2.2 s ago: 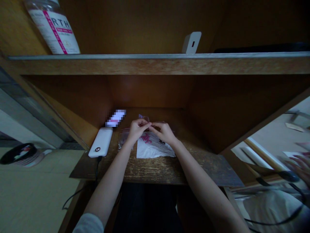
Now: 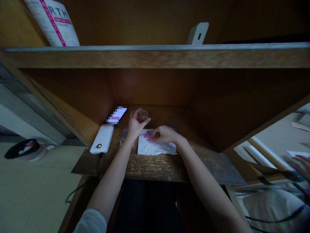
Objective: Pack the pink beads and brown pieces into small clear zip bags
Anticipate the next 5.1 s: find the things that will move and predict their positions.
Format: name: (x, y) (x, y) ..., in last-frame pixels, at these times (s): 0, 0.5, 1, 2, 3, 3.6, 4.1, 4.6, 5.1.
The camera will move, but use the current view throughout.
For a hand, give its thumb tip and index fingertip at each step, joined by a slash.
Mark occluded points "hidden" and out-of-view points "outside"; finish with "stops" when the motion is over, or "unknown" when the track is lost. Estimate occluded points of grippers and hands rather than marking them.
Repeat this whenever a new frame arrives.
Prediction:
small clear zip bag: (143, 116) (146, 118) (150, 121) (149, 121) (144, 117) (148, 120) (150, 122) (142, 117) (143, 117)
pink bead: hidden (155, 130) (154, 120) hidden hidden hidden hidden hidden hidden
pink bead: hidden hidden hidden hidden (150, 136) (154, 121) (154, 119) hidden hidden
left hand: (149, 119)/(142, 108) (151, 122)/(146, 110) (156, 126)/(153, 115) (155, 125)/(151, 113) (149, 120)/(143, 112) (152, 124)/(149, 114) (155, 127)/(153, 116) (147, 119)/(142, 112) (148, 120)/(142, 112)
right hand: (152, 141)/(154, 140) (154, 132)/(154, 132) (155, 122)/(153, 121) (153, 123)/(150, 120) (153, 139)/(151, 138) (155, 123)/(153, 123) (156, 122)/(154, 119) (153, 134)/(151, 133) (152, 134)/(150, 133)

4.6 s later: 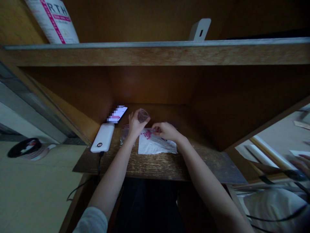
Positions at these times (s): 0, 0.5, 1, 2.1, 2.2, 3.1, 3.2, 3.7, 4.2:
small clear zip bag: (143, 116) (143, 116) (143, 116) (150, 121) (150, 121) (142, 115) stops
pink bead: hidden hidden (151, 132) (155, 119) (156, 119) hidden hidden hidden hidden
left hand: (148, 118)/(143, 111) (148, 119)/(143, 111) (149, 119)/(143, 111) (155, 126)/(153, 116) (154, 125)/(152, 115) (148, 118)/(142, 111) stops
right hand: (154, 133)/(152, 132) (153, 133)/(150, 132) (152, 134)/(150, 133) (157, 121)/(155, 120) (157, 120)/(155, 119) (151, 131)/(146, 130) stops

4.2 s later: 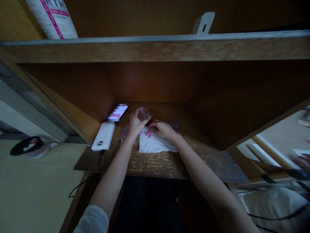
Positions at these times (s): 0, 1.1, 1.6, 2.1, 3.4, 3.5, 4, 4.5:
small clear zip bag: (143, 115) (147, 117) (142, 114) (140, 113) (150, 119) (150, 119) (148, 115) (143, 115)
left hand: (149, 117)/(143, 110) (153, 120)/(149, 111) (148, 116)/(143, 109) (146, 115)/(141, 108) (155, 123)/(152, 113) (156, 124)/(153, 114) (153, 117)/(153, 114) (142, 110)/(147, 108)
right hand: (152, 129)/(149, 129) (159, 116)/(157, 118) (156, 121)/(155, 118) (146, 130)/(144, 128) (157, 116)/(155, 116) (156, 117)/(154, 116) (163, 117)/(160, 117) (166, 136)/(163, 136)

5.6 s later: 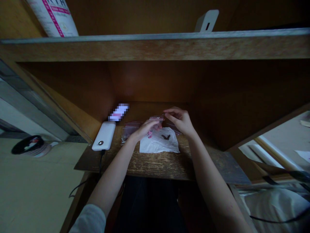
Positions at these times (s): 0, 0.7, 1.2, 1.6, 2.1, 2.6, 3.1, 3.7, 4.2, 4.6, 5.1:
small clear zip bag: (156, 124) (156, 126) (154, 121) (157, 119) (157, 120) (155, 124) (156, 122) (156, 123) (157, 121) (159, 120) (144, 125)
left hand: (159, 121)/(163, 124) (158, 121)/(160, 126) (153, 114)/(150, 115) (153, 115)/(151, 114) (153, 116)/(151, 116) (156, 118)/(154, 118) (154, 117)/(153, 116) (156, 118)/(155, 118) (153, 115)/(152, 116) (156, 114)/(156, 116) (146, 118)/(145, 118)
right hand: (165, 114)/(163, 113) (160, 119)/(157, 118) (159, 116)/(158, 118) (163, 112)/(162, 115) (162, 113)/(161, 116) (156, 117)/(155, 117) (158, 115)/(155, 119) (157, 116)/(156, 118) (161, 113)/(159, 115) (162, 113)/(161, 115) (178, 110)/(177, 110)

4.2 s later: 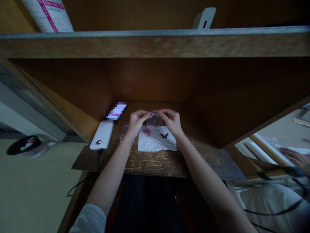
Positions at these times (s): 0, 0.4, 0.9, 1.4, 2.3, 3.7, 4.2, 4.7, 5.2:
small clear zip bag: (155, 119) (157, 119) (148, 129) (131, 133) (126, 130) stops
small clear zip bag: hidden hidden (173, 127) (169, 121) (162, 110) (151, 114) (157, 118) stops
left hand: (151, 114)/(150, 115) (154, 113)/(154, 114) (143, 117)/(142, 116) (129, 126)/(129, 123) (160, 111)/(160, 112) (155, 118)/(155, 120) (157, 119)/(155, 121) (160, 124)/(158, 113) (162, 127)/(160, 113)
right hand: (158, 112)/(157, 114) (160, 111)/(159, 113) (176, 109)/(175, 108) unknown

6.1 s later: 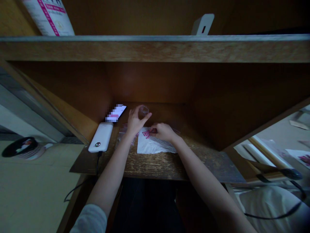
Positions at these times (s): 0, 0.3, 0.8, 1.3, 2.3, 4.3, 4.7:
small clear zip bag: (143, 112) (144, 113) (148, 116) (153, 119) (142, 112) hidden (144, 114)
pink bead: hidden (150, 132) (160, 117) (157, 116) hidden hidden hidden
left hand: (150, 114)/(144, 107) (150, 115)/(145, 108) (154, 119)/(150, 111) (159, 123)/(156, 114) (148, 113)/(144, 107) unknown
right hand: (151, 134)/(150, 133) (151, 134)/(150, 134) (160, 117)/(159, 118) (159, 117)/(157, 117) (150, 132)/(146, 131) (153, 127)/(151, 126) (150, 133)/(147, 132)

